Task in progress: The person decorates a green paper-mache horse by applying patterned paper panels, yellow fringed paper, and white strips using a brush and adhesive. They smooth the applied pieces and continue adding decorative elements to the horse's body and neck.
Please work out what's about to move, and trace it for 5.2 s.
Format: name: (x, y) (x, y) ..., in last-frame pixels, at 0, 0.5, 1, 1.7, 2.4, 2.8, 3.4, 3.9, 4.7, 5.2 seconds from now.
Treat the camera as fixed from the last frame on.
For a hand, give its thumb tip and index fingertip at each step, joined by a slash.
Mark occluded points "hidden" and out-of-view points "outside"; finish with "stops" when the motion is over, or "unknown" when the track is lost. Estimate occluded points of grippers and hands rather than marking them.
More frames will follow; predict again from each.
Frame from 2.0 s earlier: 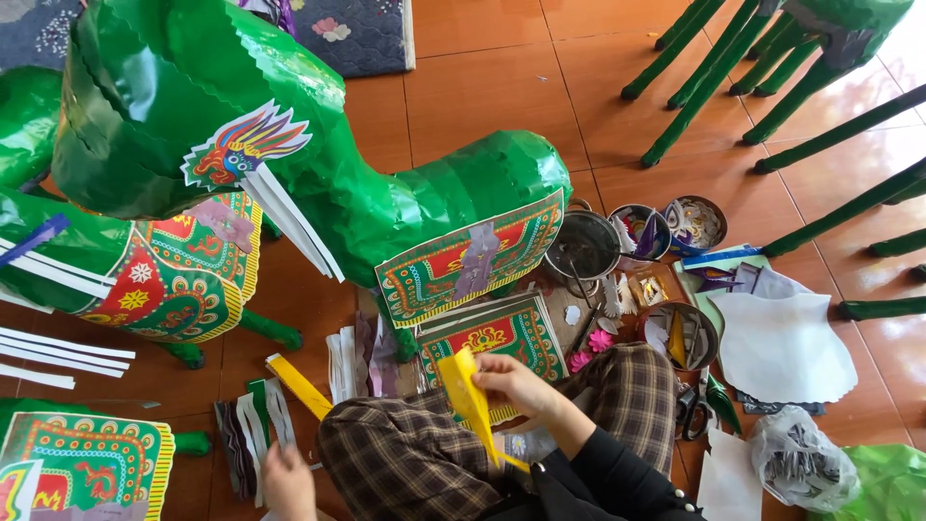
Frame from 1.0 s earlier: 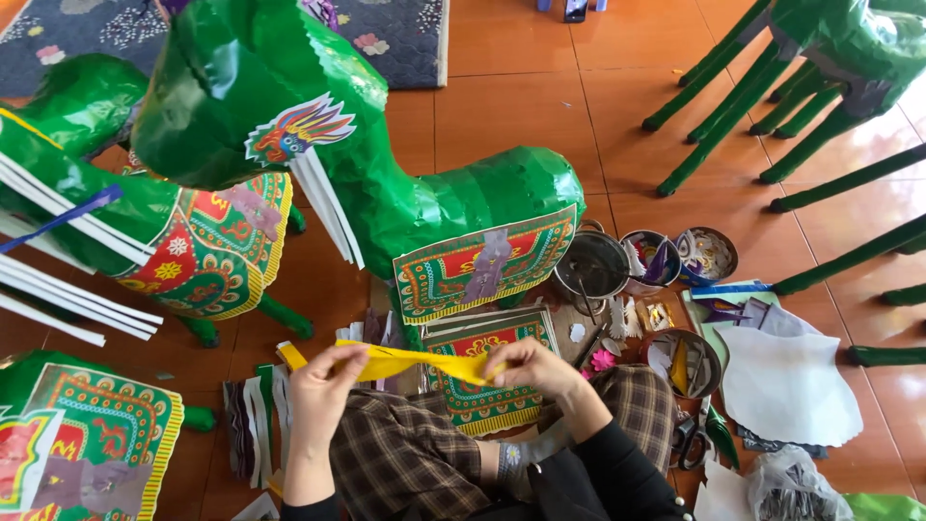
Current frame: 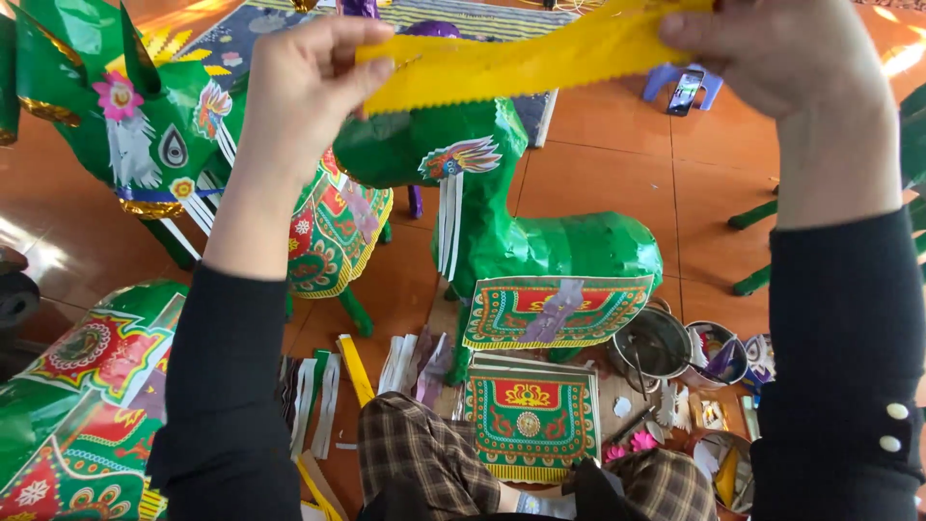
yellow fringed paper strip: (521, 64) (545, 53) (549, 58) (504, 93) (474, 103) (469, 104) (452, 103) (455, 104) (453, 100) (464, 99)
left hand: (391, 65)/(394, 32) (444, 48)/(443, 42) (459, 48)/(458, 44) (458, 57)/(454, 57) (455, 57)/(457, 51) (455, 54)/(451, 51) (451, 54)/(447, 51) stops
right hand: (668, 32)/outside (672, 41)/(647, 22) (678, 48)/(656, 32) (617, 126)/(609, 115) (571, 169)/(566, 166) (573, 158)/(567, 151) (521, 183)/(510, 174) (508, 187)/(500, 175) (496, 199)/(498, 188) (511, 178)/(526, 142)

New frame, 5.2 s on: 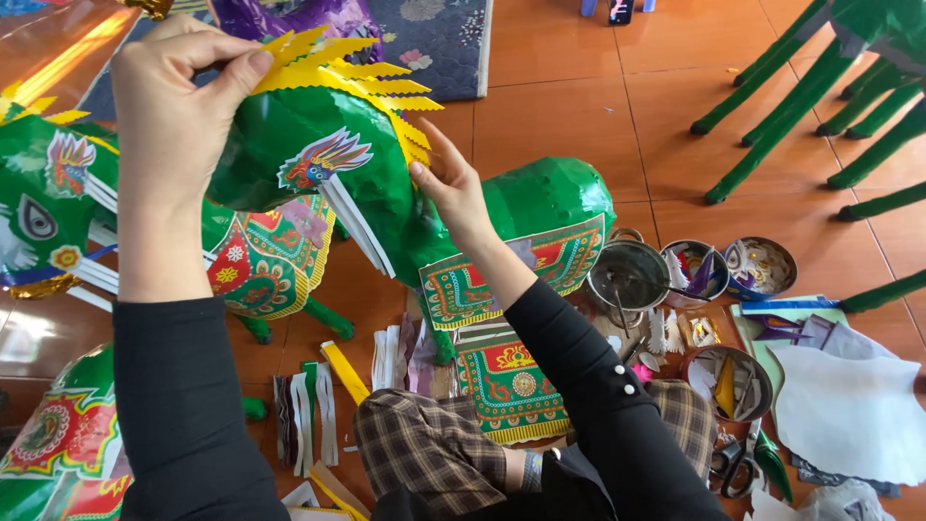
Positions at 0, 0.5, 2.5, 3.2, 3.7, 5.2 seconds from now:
yellow fringed paper strip: (362, 80) (364, 80) (406, 81) (472, 90) hidden hidden
green paper-mache horse: (431, 232) (431, 232) (431, 232) (481, 203) (544, 181) (477, 222)
right hand: (411, 166)/(421, 120) (415, 179)/(423, 143) (545, 374)/(537, 370) (494, 387)/(492, 387) (440, 237)/(464, 227) (529, 253)/(535, 255)

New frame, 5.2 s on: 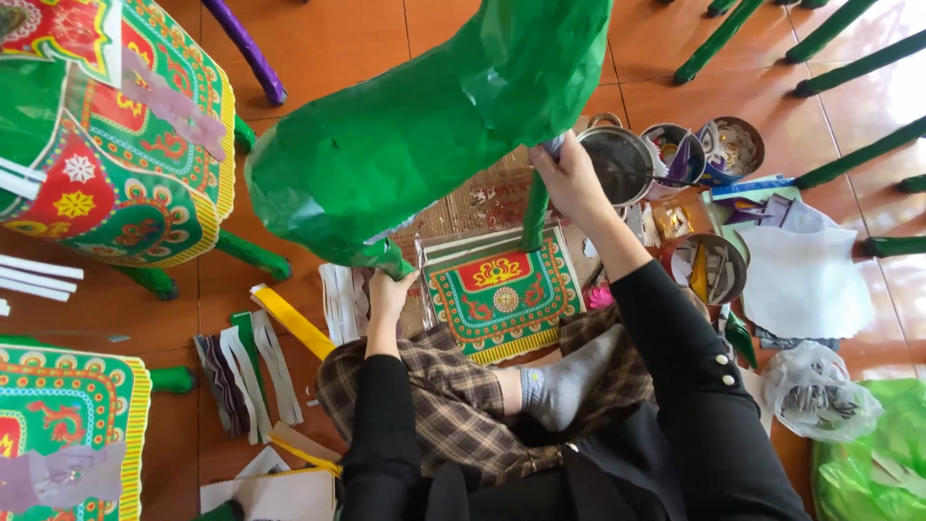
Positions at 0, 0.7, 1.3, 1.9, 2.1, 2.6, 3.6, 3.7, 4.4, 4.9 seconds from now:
green paper-mache horse: (441, 116) (428, 116) (425, 108) (444, 108) (444, 103) (453, 105) (439, 106) (434, 107) (421, 116) (459, 109)
white-tipped glue brush: hidden hidden (614, 206) (675, 129) (724, 19) outside outside (678, 91) (599, 214) (603, 187)
left hand: (418, 274)/(400, 270) (426, 281)/(401, 271) (420, 295)/(384, 277) (426, 274)/(400, 264) (426, 268)/(403, 263) (419, 273)/(404, 273) (415, 275)/(402, 275) stops
right hand: (531, 147)/(538, 149) (602, 215)/(604, 202) (625, 240)/(620, 222) (657, 199)/(661, 186) (706, 143)/(699, 122) (722, 71)/(726, 20) (767, 100)/(764, 84) (688, 153)/(682, 158) (605, 242)/(607, 230) (610, 233)/(606, 224)

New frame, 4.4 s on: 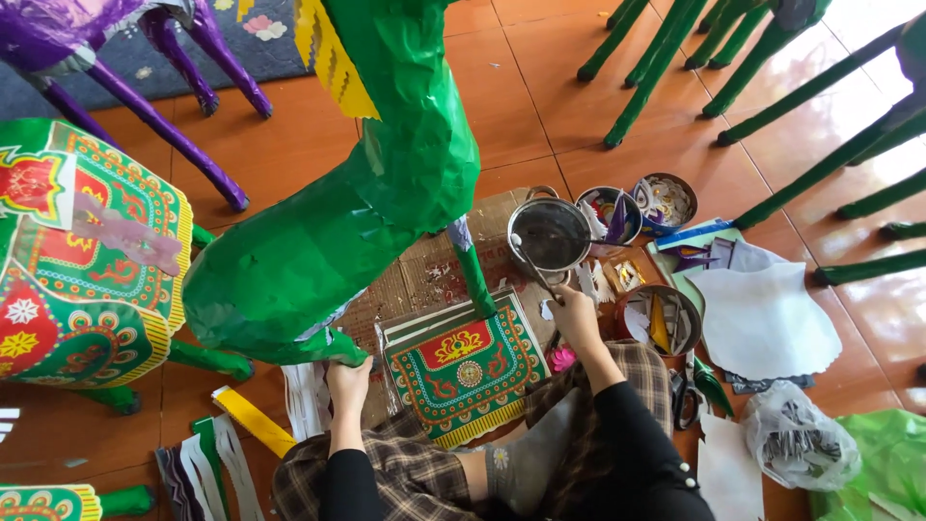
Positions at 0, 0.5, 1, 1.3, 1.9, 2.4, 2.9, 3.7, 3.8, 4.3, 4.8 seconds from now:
yellow fringed paper strip: (331, 58) (373, 70) (397, 43) (390, 36) (384, 49) (364, 58) (353, 53) (341, 46) (344, 52) hidden hidden
green paper-mache horse: (362, 205) (392, 197) (411, 177) (410, 170) (402, 185) (391, 193) (382, 195) (378, 198) stops
white-tipped glue brush: (538, 275) (516, 257) (330, 344) (274, 367) (406, 285) (439, 265) (480, 239) (484, 261) (516, 248) (561, 260) (573, 267)
left hand: (374, 358)/(360, 352) (374, 358)/(361, 355) (365, 356)/(352, 349) (366, 351)/(352, 345) (371, 353)/(357, 349) (371, 354)/(356, 351) (371, 357)/(361, 354) (377, 356)/(359, 350) (378, 356)/(358, 350) (379, 391)/(354, 377) (295, 397)/(289, 396)
right hand: (549, 301)/(550, 289) (538, 296)/(534, 288) (395, 356)/(394, 346) (356, 370)/(352, 368) (455, 328)/(438, 314) (477, 312)/(463, 297) (500, 270)/(497, 261) (504, 280)/(498, 269) (534, 284)/(525, 269) (575, 281)/(579, 275) (522, 361)/(523, 357)

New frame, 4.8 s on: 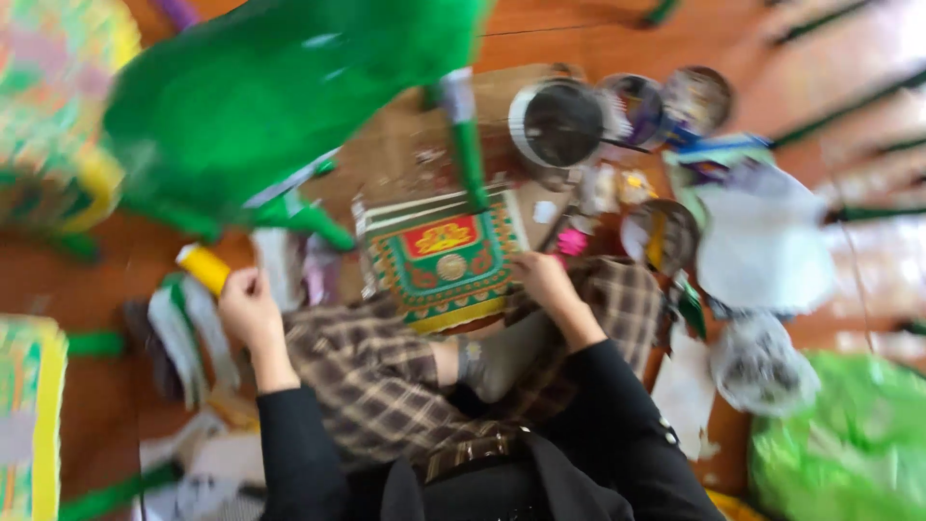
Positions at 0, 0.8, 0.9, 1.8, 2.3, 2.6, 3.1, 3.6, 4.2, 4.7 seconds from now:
white slit paper strip: hidden hidden hidden (300, 217) outside outside outside outside outside outside
left hand: (263, 272)/(256, 270) (248, 245)/(242, 243) (245, 248)/(237, 239) (282, 185)/(294, 172) outside unknown
right hand: (508, 265)/(509, 261) (472, 308)/(485, 294) (472, 309)/(485, 295) (471, 268)/(483, 272) (472, 269)/(473, 272) (470, 268)/(471, 270) (471, 267)/(471, 269) (470, 267)/(469, 264) stops

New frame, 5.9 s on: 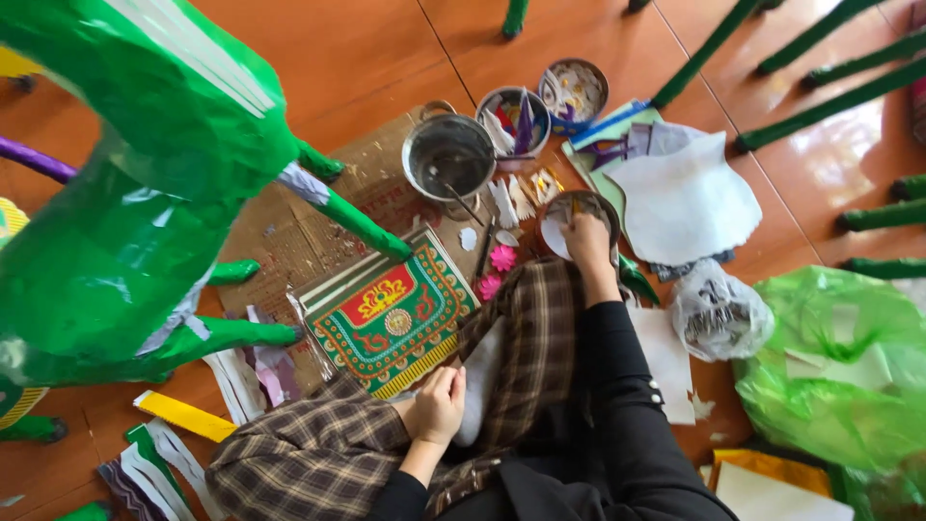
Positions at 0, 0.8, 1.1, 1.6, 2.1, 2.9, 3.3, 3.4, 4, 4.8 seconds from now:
small pale paper cutout: hidden hidden hidden hidden hidden (500, 259) (414, 339) (415, 337) (419, 158) hidden
left hand: (460, 371)/(455, 389) (460, 370)/(457, 385) (460, 371)/(457, 386) (460, 370)/(457, 385) (461, 371)/(457, 387) (452, 356)/(447, 346) (423, 340)/(421, 334) (411, 334)/(414, 330) (431, 353)/(420, 328) (428, 355)/(422, 334)
right hand: (563, 226)/(572, 235) (552, 249)/(564, 244) (560, 239)/(565, 229) (556, 237)/(573, 221) (575, 227)/(575, 221) (514, 258)/(499, 264) (427, 337)/(424, 325) (422, 330)/(421, 324) (428, 159)/(427, 152) (422, 187)/(411, 171)

